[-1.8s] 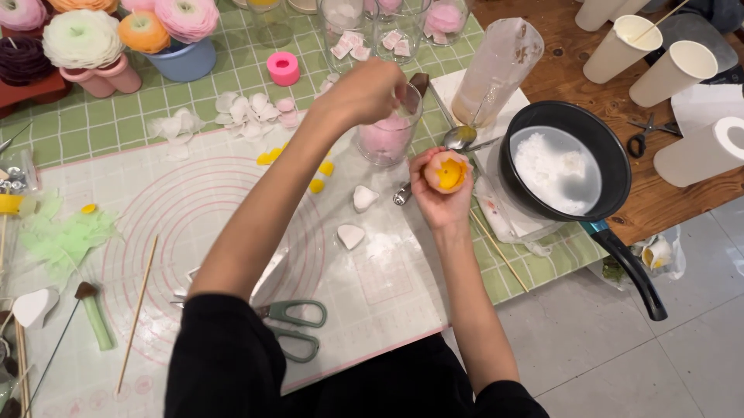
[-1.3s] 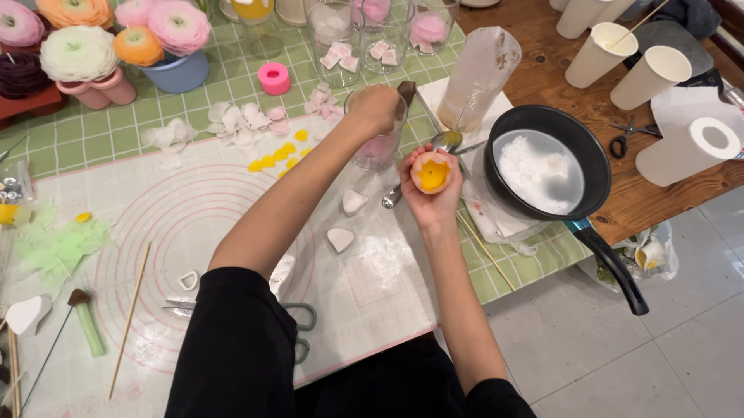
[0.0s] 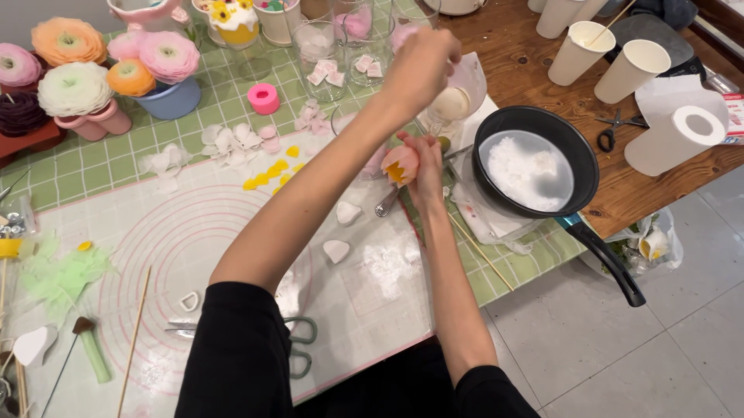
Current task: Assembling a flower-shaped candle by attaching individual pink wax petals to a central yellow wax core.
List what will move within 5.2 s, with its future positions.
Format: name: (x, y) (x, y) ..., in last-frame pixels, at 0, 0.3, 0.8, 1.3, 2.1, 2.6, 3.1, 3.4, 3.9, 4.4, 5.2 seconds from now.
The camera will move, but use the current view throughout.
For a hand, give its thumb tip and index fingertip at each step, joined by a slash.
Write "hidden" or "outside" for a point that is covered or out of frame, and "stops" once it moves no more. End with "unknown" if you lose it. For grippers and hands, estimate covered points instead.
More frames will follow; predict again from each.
pink and yellow wax flower candle: (400, 166) (404, 165) (407, 171) (403, 169) (414, 152) (425, 179) (404, 180) (394, 193) stops
pink wax petal: (457, 77) hidden hidden hidden (442, 62) (392, 111) (381, 129) (387, 158) (394, 187) (392, 185) (397, 180)
left hand: (447, 68)/(454, 58) (454, 77)/(458, 74) (469, 85)/(468, 89) (459, 84)/(462, 86) (417, 58)/(420, 63) (368, 104)/(371, 108) (365, 124)/(363, 121) (377, 164)/(372, 156) (371, 198)/(378, 184) (370, 192)/(378, 183) (382, 186)/(391, 166)
right hand: (416, 138)/(419, 139) (422, 136)/(419, 138) (423, 134)/(416, 128) (420, 136)/(421, 135) (427, 123)/(426, 114) (445, 165)/(419, 161) (412, 164)/(395, 160) (408, 164)/(398, 166) (410, 161)/(397, 162) (402, 164)/(395, 167) (408, 166)/(394, 165)

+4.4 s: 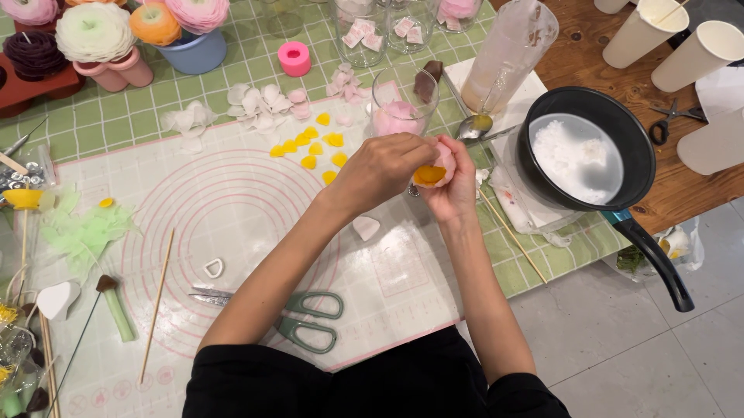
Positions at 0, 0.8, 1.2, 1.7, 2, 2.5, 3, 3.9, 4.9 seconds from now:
pink and yellow wax flower candle: (434, 168) (435, 165) (434, 166) (434, 167) (434, 166) (442, 154) (444, 150) (465, 146) (449, 136)
left hand: (419, 163)/(430, 154) (431, 157)/(443, 137) (433, 156)/(444, 137) (433, 157)/(438, 142) (432, 156)/(438, 143) (447, 144)/(451, 115) (453, 141)/(455, 114) (463, 155)/(466, 108) (451, 152)/(443, 90)
right hand: (448, 136)/(440, 139) (449, 139)/(435, 138) (445, 139)/(436, 140) (448, 141)/(436, 142) (448, 141)/(434, 141) (449, 141)/(434, 134) (467, 138)/(445, 125) (489, 150)/(488, 127) (473, 144)/(475, 128)

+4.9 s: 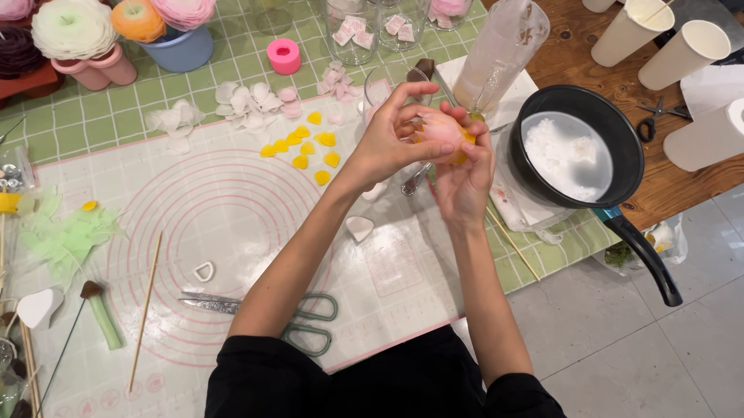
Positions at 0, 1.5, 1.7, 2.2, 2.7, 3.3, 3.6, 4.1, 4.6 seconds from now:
pink and yellow wax flower candle: (443, 136) (440, 131) (439, 130) (437, 131) (439, 127) (459, 148) (466, 161) (487, 155) (499, 111)
left hand: (446, 152)/(436, 89) (446, 140)/(426, 83) (445, 139)/(423, 83) (446, 141)/(424, 82) (468, 150)/(433, 83) (450, 129)/(458, 108) (417, 98)/(428, 83) (409, 108)/(410, 107) (403, 111)/(417, 102)
right hand: (467, 143)/(468, 128) (463, 135)/(466, 119) (463, 135)/(465, 123) (462, 136)/(463, 124) (479, 131)/(463, 101) (480, 129)/(428, 141) (479, 143)/(443, 147) (502, 140)/(480, 136) (522, 93)/(502, 86)

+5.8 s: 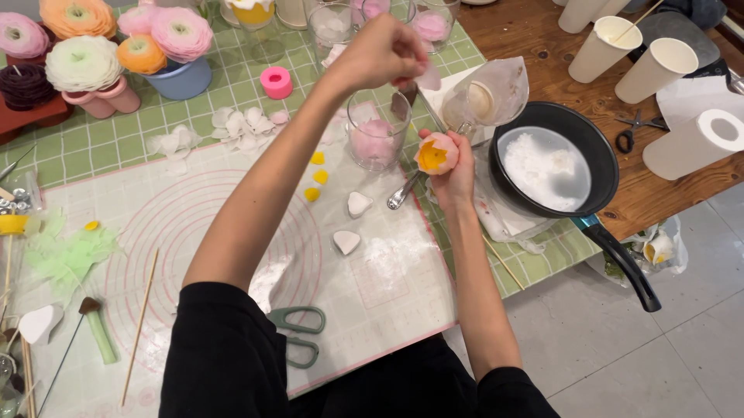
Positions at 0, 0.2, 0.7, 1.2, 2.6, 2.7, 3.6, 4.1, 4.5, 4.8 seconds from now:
pink and yellow wax flower candle: (436, 153) (432, 155) (424, 162) (423, 162) (450, 152) (445, 154) (407, 178) stops
translucent plastic wax pitcher: (486, 96) (486, 95) (496, 92) (497, 91) (474, 75) stops
pink wax petal: (428, 77) (471, 71) hidden hidden (439, 51) (426, 74) (413, 167) stops
left hand: (418, 71)/(419, 69) (460, 58)/(470, 51) (486, 79)/(486, 84) (489, 86)/(486, 90) (418, 47)/(417, 51) (405, 71)/(404, 70) (390, 164)/(397, 149) (391, 178)/(402, 166) (389, 177)/(400, 167) (393, 161)/(409, 146)
right hand: (455, 133)/(432, 130) (450, 133)/(425, 133) (448, 136)/(436, 137) (450, 133)/(429, 132) (478, 135)/(459, 129) (474, 140)/(446, 132) (431, 144)/(405, 144) (431, 150)/(415, 150) (425, 154)/(414, 151) (427, 156)/(409, 151)

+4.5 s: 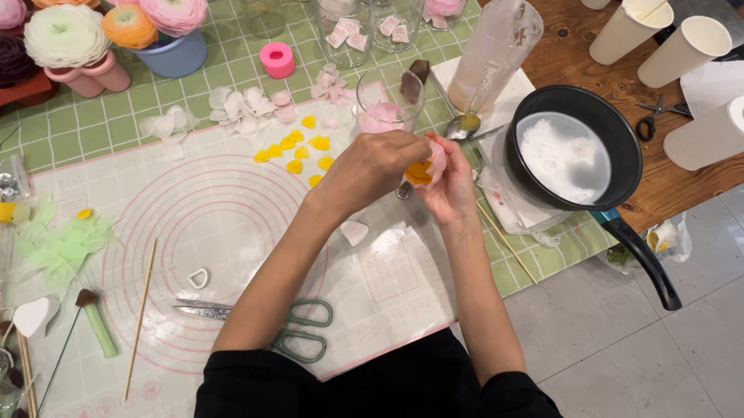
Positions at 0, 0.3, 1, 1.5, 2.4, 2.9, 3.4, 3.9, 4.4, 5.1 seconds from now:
pink and yellow wax flower candle: (424, 165) (423, 164) (421, 164) (431, 161) (430, 163) (425, 163) (419, 162) (428, 149) (425, 152) (417, 158)
left hand: (407, 164)/(420, 154) (412, 147)/(431, 131) (404, 152)/(430, 143) (417, 155)/(432, 141) (421, 161)/(432, 153) (423, 154)/(433, 147) (427, 150)/(433, 141) (429, 137)/(436, 110) (428, 134)/(438, 109) (421, 133)/(421, 127)
right hand: (442, 138)/(429, 135) (443, 140)/(424, 134) (439, 140)/(431, 136) (455, 138)/(442, 132) (458, 139)/(446, 142) (449, 141)/(440, 141) (443, 144)/(434, 138) (450, 143)/(429, 125) (444, 136)/(417, 119) (435, 138)/(404, 133)

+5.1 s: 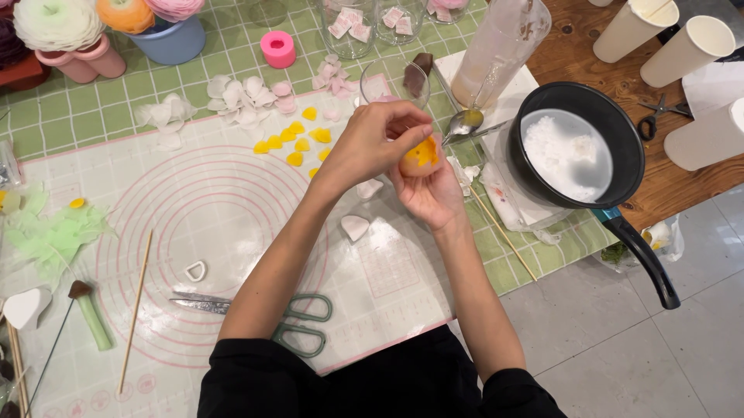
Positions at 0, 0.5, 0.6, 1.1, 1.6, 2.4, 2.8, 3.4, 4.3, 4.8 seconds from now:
pink and yellow wax flower candle: (420, 154) (417, 151) (419, 148) (439, 156) (439, 150) (479, 149) (484, 116) (458, 105) (436, 130) (433, 135)
pink wax petal: hidden hidden hidden hidden hidden hidden (401, 84) (403, 88) (402, 70) (474, 50)
left hand: (425, 130)/(425, 123) (409, 114)/(409, 116) (406, 112)/(408, 115) (399, 81)/(404, 75) (395, 107)/(407, 95) (378, 107)/(393, 93) (378, 69)/(391, 68) (396, 79)/(404, 67) (402, 54)/(404, 51) (462, 42)/(472, 30)
right hand: (437, 135)/(406, 130) (423, 139)/(394, 141) (423, 139)/(394, 138) (429, 134)/(414, 158) (456, 132)/(420, 147) (507, 135)/(487, 117) (514, 96)/(494, 84) (484, 82)/(463, 85) (461, 107)/(451, 110) (458, 110)/(449, 113)

